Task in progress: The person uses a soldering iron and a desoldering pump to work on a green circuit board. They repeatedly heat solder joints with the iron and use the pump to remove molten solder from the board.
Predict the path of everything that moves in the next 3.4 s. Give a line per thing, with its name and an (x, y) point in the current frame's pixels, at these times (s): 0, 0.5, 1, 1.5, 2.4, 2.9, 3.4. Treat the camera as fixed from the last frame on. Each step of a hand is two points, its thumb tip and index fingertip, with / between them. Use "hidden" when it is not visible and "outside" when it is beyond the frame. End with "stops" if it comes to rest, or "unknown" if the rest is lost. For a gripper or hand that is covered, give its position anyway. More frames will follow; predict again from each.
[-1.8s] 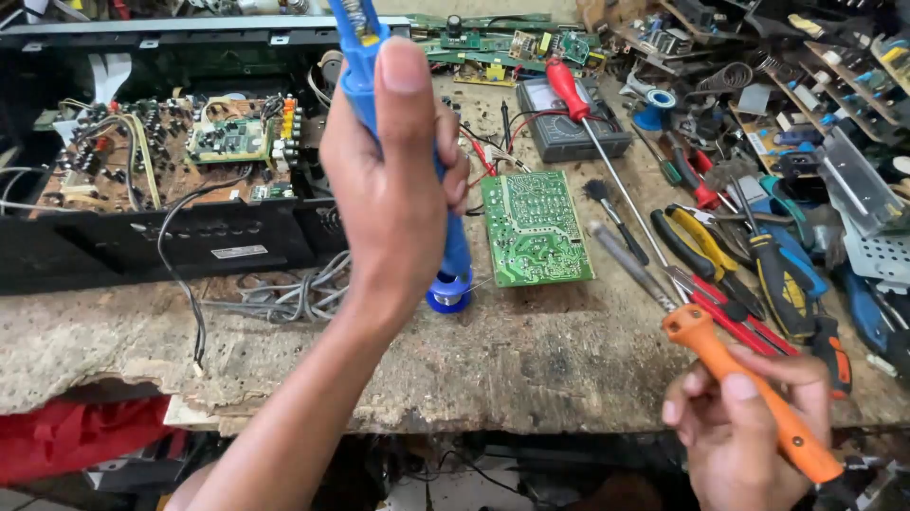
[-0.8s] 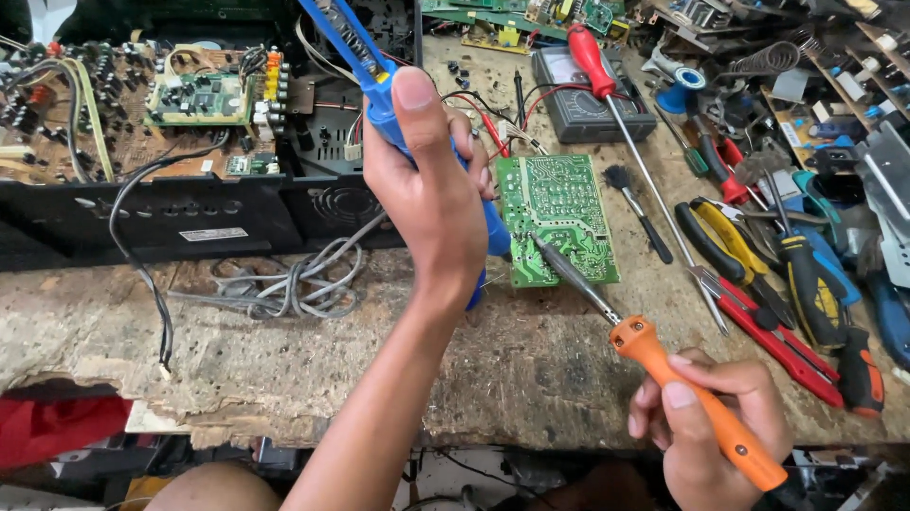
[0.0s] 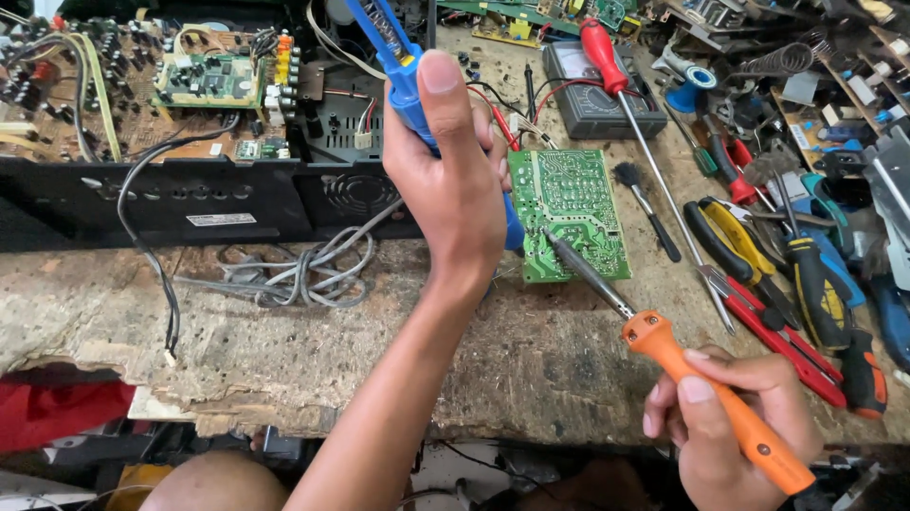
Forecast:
orange soldering iron: (665, 351) (659, 348) (649, 353) (648, 355) (642, 356) stops
blue desoldering pump: (412, 97) (406, 103) (411, 106) (390, 104) (420, 104) (445, 90) (462, 78)
left hand: (438, 77)/(466, 101) (430, 84)/(463, 98) (439, 83)/(466, 106) (405, 80)/(439, 110) (441, 82)/(464, 96) (477, 76)/(486, 94) (496, 64)/(513, 76)
right hand: (695, 379)/(697, 366) (685, 372)/(685, 361) (667, 382)/(670, 374) (666, 382)/(669, 374) (661, 392)/(668, 368) (658, 388)/(665, 378) (653, 391)/(655, 383)

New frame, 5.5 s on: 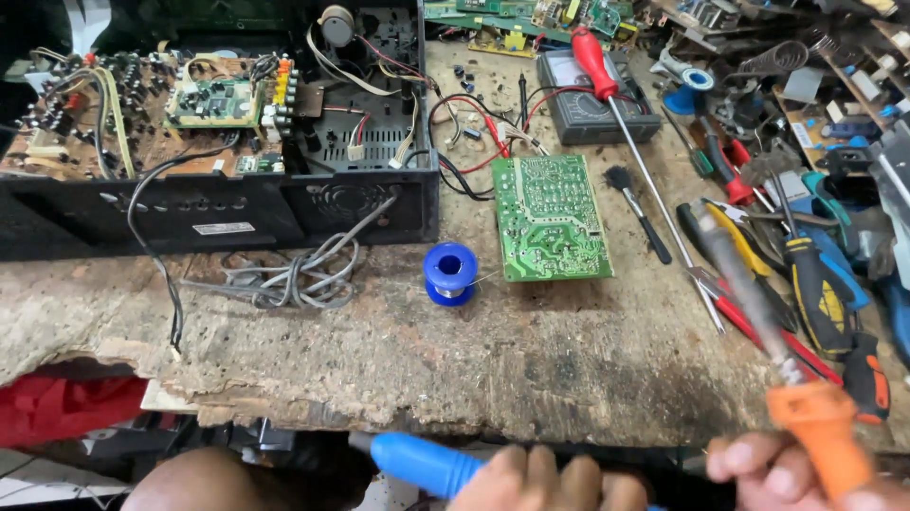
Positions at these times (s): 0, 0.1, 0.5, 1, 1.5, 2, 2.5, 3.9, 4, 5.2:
orange soldering iron: (816, 419) (889, 379) (760, 372) (621, 349) (605, 349) (612, 350) (610, 346) (660, 273) (656, 249) (668, 243)
blue desoldering pump: hidden (581, 459) (433, 49) (349, 99) (376, 117) (314, 109) (373, 130) (357, 98) (386, 69) (468, 228)
blue solder wire spool: (451, 274) (451, 274) (451, 274) (451, 274) (451, 274) (451, 274) (451, 274) (451, 274) (451, 274) (480, 254)
right hand: (791, 421)/(797, 432) (887, 483)/(849, 454) (804, 411)/(761, 412) (645, 375)/(642, 367) (624, 372)/(625, 369) (635, 367)/(637, 367) (636, 366)/(636, 367) (610, 302)/(649, 291) (599, 273)/(642, 260) (612, 265)/(666, 248)

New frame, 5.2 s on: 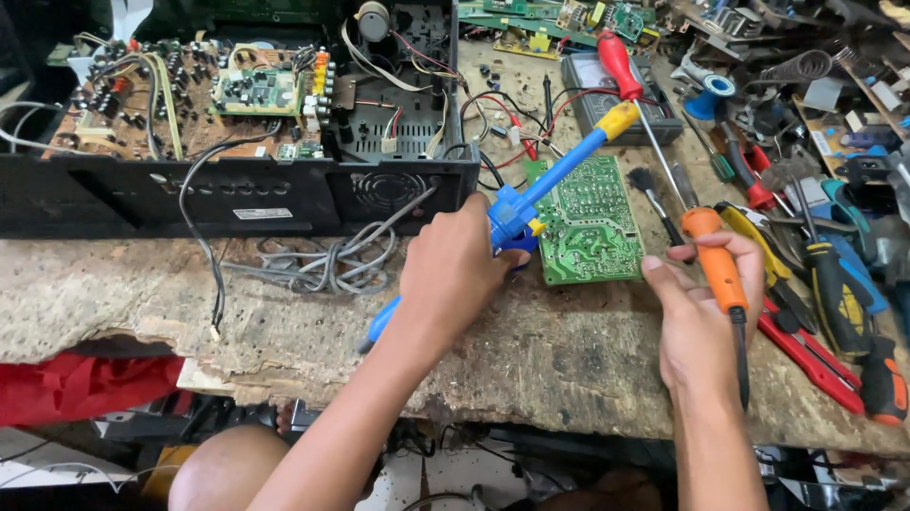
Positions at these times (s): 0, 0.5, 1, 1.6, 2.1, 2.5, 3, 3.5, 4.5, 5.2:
orange soldering iron: (707, 238) (709, 246) (715, 244) (750, 252) (715, 383) (675, 365) (724, 337) (667, 224) (659, 223) (647, 227)
blue desoldering pump: (506, 221) (504, 222) (504, 221) (506, 193) (483, 79) (500, 117) (499, 76) (506, 222) (505, 221) (512, 247)
blue solder wire spool: (519, 247) (518, 252) (517, 254) (532, 261) (532, 261) (532, 261) (532, 261) (515, 257) (512, 257) (523, 287)
left hand: (522, 260)/(478, 238) (520, 264)/(485, 237) (515, 264)/(486, 240) (548, 228)/(492, 220) (519, 68)/(537, 104) (536, 110)/(535, 128) (587, 87)/(540, 101) (520, 271)/(484, 227) (516, 260)/(479, 235) (521, 299)/(506, 258)
right hand: (649, 260)/(705, 244) (651, 266)/(708, 252) (650, 272)/(715, 253) (710, 262)/(729, 263) (732, 421)/(734, 393) (700, 390)/(686, 374) (710, 371)/(716, 350) (558, 305)/(639, 245) (552, 288)/(629, 239) (541, 300)/(618, 241)

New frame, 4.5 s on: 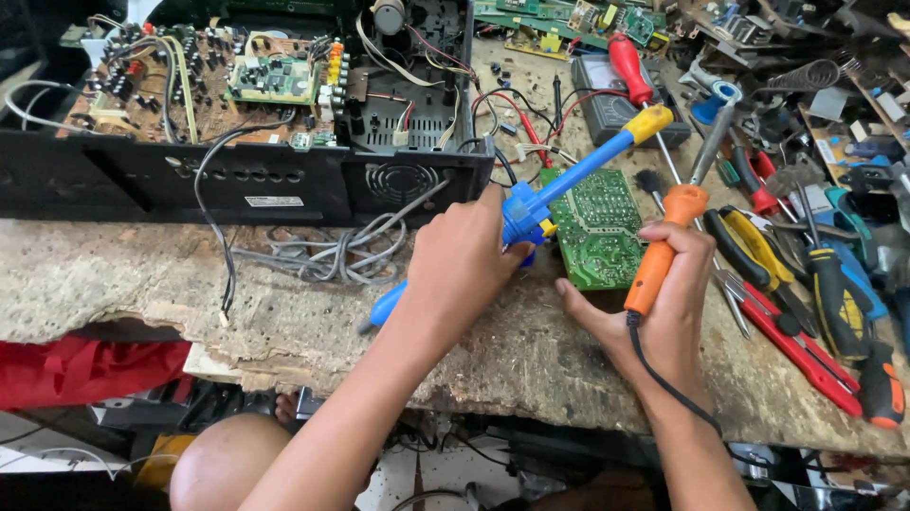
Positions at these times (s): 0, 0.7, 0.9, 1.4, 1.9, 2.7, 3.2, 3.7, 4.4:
orange soldering iron: (677, 220) (664, 223) (669, 226) (696, 228) hidden hidden (868, 208) (805, 220) (759, 229)
blue desoldering pump: (519, 216) (527, 240) (531, 240) (495, 146) (605, 351) (635, 378) (368, 211) (241, 226) (498, 151)
blue solder wire spool: (525, 251) (535, 281) (536, 280) (533, 269) stops
left hand: (529, 254)/(493, 228) (534, 292)/(520, 251) (541, 290)/(517, 251) (569, 152)/(512, 173) (586, 359)/(570, 339) (678, 422)/(614, 370) (415, 212)/(417, 203) (254, 214)/(317, 233) (472, 80)/(482, 127)
right hand: (566, 282)/(646, 235) (555, 293)/(634, 237) (565, 292)/(642, 239) (604, 270)/(668, 239) outside/(907, 274) outside (907, 233)/(896, 194) (712, 32)/(689, 27) (805, 227)/(791, 227)

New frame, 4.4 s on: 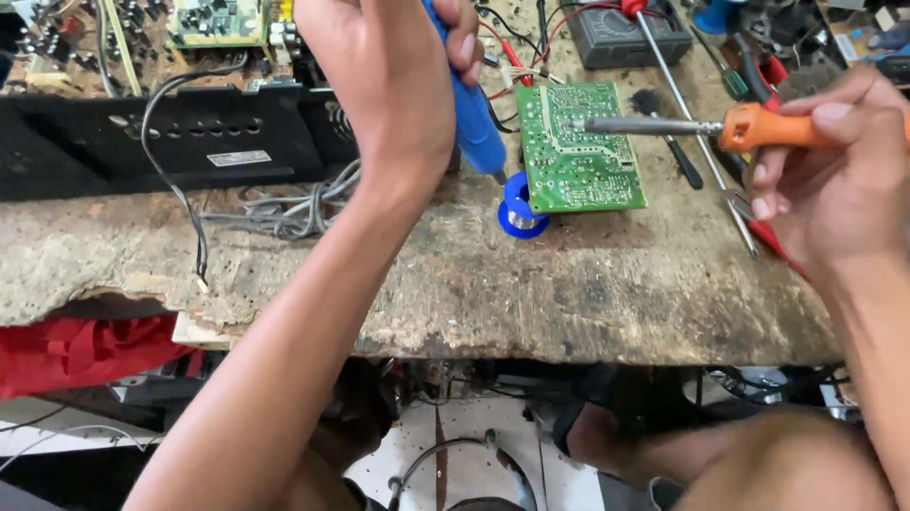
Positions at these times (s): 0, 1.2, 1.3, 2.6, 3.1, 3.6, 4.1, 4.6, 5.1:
orange soldering iron: (768, 128) (741, 173) (744, 176) (728, 206) (716, 218) (694, 230) (680, 236) stops
blue desoldering pump: (444, 43) (541, 91) (544, 92) (540, 110) (538, 114) (481, 3) outside outside (452, 2)
left hand: outside/(423, 15) outside/(539, 26) outside/(549, 15) outside/(527, 40) outside/(518, 44) outside/(531, 26) outside outside outside
right hand: (821, 118)/(805, 121) (778, 171)/(766, 172) (777, 173)/(766, 175) (761, 211)/(752, 205) (736, 224)/(718, 234) (710, 240)/(700, 235) (697, 253)/(682, 247) stops

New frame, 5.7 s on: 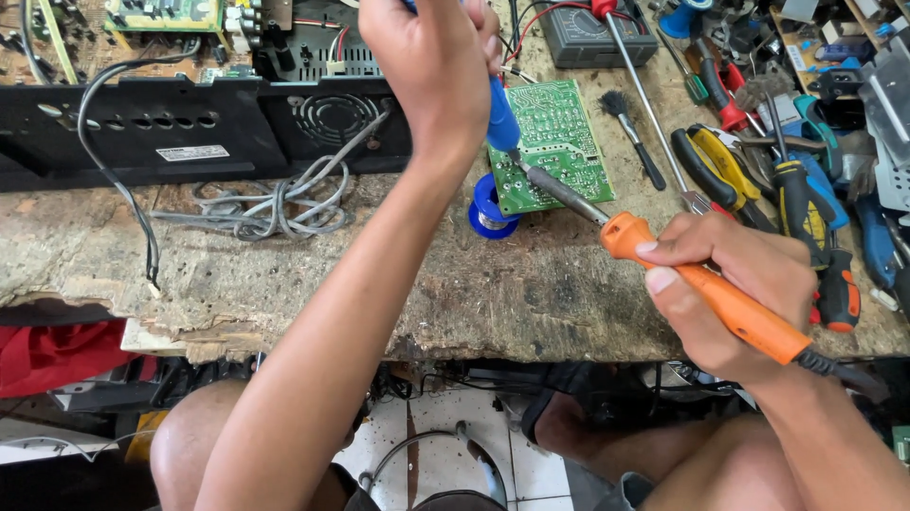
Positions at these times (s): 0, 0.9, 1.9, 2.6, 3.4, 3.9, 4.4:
orange soldering iron: (644, 248) (644, 250) (789, 253) (842, 228) (639, 266) (629, 263) (625, 261)
blue desoldering pump: (495, 102) (500, 110) (488, 382) (550, 349) outside outside outside
left hand: outside/(455, 30) outside (483, 349)/(459, 362) (544, 319)/(524, 318) outside outside outside
right hand: (662, 268)/(650, 262) (663, 269)/(651, 263) (876, 334)/(815, 277) (877, 273)/(817, 259) (669, 287)/(650, 274) (658, 282)/(640, 270) (654, 280)/(634, 272)

